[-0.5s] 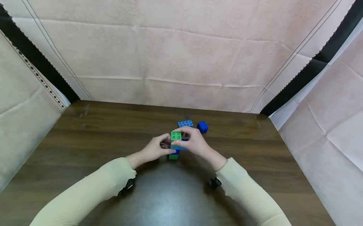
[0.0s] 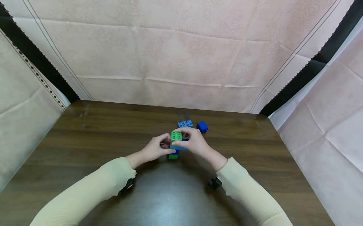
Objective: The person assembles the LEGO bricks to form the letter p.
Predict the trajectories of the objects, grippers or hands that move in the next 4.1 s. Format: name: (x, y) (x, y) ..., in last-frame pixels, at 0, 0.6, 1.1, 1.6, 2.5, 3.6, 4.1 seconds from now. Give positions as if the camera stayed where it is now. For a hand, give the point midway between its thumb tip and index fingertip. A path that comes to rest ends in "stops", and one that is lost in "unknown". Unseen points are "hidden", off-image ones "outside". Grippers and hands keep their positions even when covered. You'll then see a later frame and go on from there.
right hand: (171, 138) (191, 123) (203, 122) (203, 125) (204, 126) (204, 126) (195, 130)

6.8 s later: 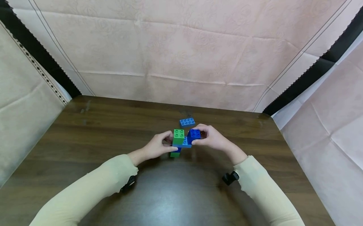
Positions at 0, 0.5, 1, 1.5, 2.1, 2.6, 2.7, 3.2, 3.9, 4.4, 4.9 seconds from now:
right hand: (189, 138) (188, 139) (188, 136) (188, 137) (191, 132) (193, 119) (193, 119) (189, 121) stops

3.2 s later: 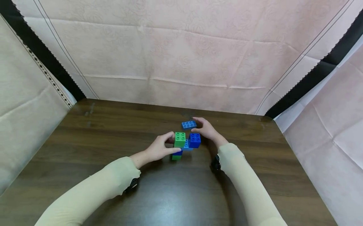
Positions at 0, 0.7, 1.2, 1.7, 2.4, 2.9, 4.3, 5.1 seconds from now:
light blue long LEGO brick: (189, 125) (190, 126) (190, 125) (190, 124) (198, 122) (199, 122) (186, 132) (186, 134)
right hand: (191, 123) (189, 125) (191, 126) (190, 124) (197, 122) (198, 123) (186, 131) (185, 132)

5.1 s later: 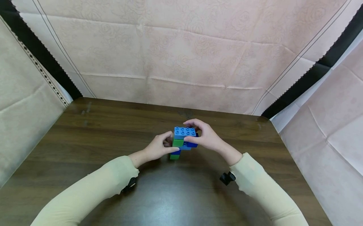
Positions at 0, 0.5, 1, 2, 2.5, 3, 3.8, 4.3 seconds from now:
left hand: (176, 145) (176, 145) (176, 145) (176, 145) (176, 145) (177, 145) (173, 153) (172, 154)
right hand: (183, 132) (180, 132) (181, 134) (185, 134) (178, 134) (178, 134) (189, 135) (189, 135)

